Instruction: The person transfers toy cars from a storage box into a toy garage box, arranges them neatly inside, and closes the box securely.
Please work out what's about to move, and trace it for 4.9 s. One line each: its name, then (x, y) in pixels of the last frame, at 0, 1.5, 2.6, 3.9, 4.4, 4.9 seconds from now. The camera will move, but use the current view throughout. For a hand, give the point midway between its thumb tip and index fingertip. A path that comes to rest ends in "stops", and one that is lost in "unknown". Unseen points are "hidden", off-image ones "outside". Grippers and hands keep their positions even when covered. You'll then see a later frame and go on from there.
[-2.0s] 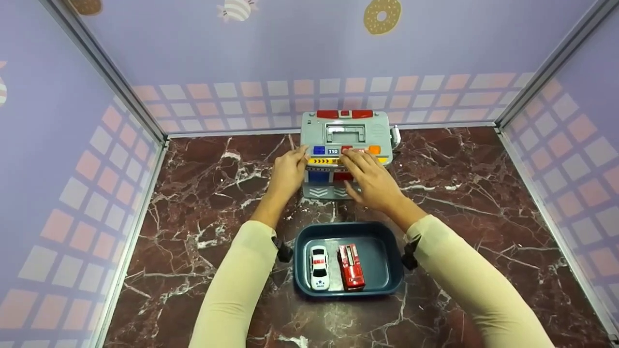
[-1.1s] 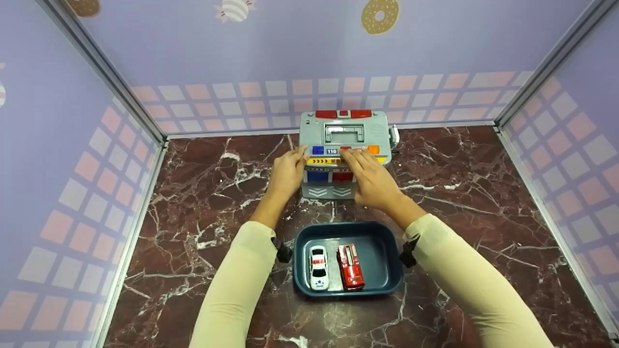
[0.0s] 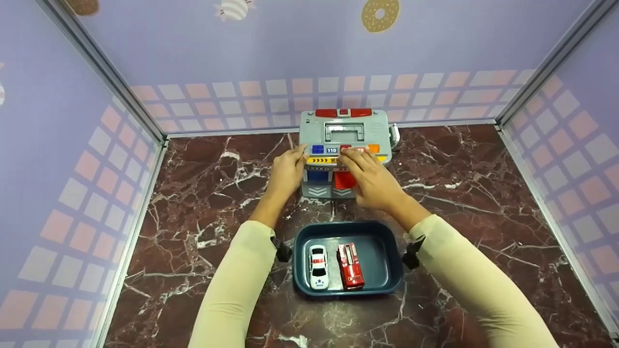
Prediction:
right hand: (346, 168) (341, 223) (340, 260) (340, 266) (340, 265) (343, 260)

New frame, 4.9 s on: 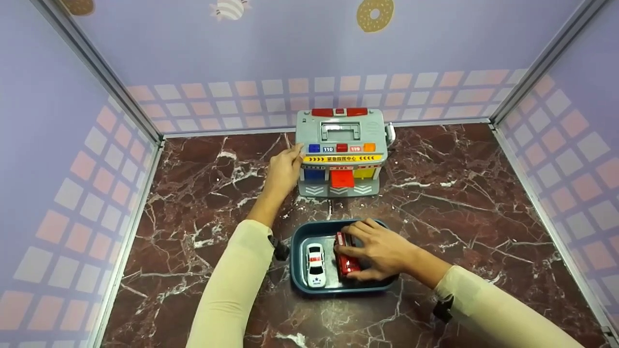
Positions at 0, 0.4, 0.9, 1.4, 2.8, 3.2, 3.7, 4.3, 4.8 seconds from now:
red toy fire truck: (347, 257) (348, 252) (352, 244) (355, 234) (364, 212) (365, 207) (366, 200) (363, 197) (362, 197)
right hand: (340, 258) (341, 252) (343, 246) (346, 236) (355, 211) (358, 205) (358, 197) stops

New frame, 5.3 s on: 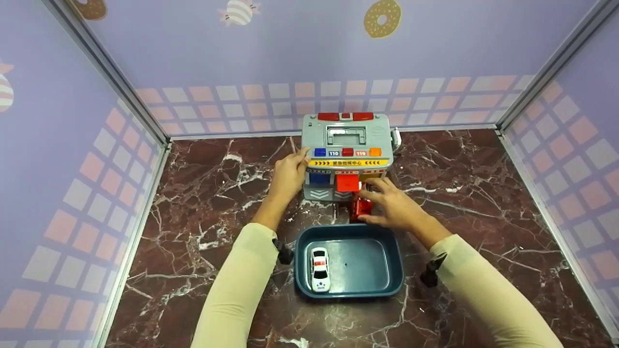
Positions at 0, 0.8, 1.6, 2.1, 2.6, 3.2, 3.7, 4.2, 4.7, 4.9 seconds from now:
red toy fire truck: (361, 204) (349, 207) (348, 206) (348, 206) (347, 206) (347, 204) (345, 203) stops
right hand: (355, 202) (345, 203) (342, 202) (341, 202) (342, 204) (344, 205) (347, 206) (346, 205) (344, 200) (344, 199)

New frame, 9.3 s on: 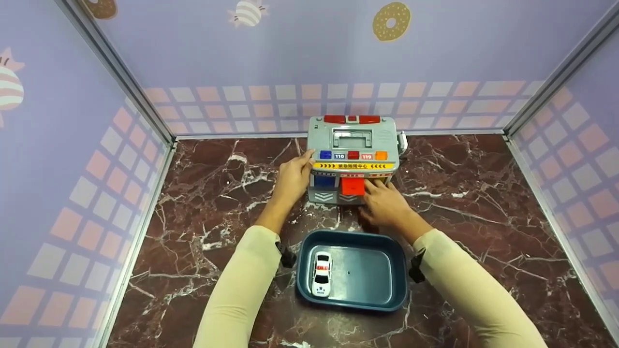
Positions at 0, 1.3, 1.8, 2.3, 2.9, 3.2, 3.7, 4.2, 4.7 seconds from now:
right hand: (358, 200) (364, 195) (351, 176) (346, 175) (344, 173) (344, 172) stops

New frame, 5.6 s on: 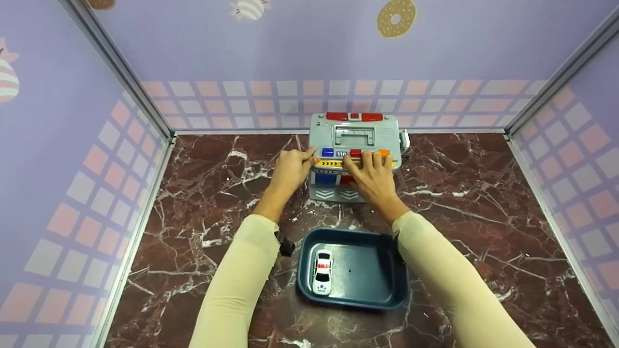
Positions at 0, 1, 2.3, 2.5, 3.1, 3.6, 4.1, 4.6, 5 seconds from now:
right hand: (345, 164) (345, 166) (324, 168) (325, 171) (321, 174) (326, 173) (328, 189) (327, 209) (326, 223)

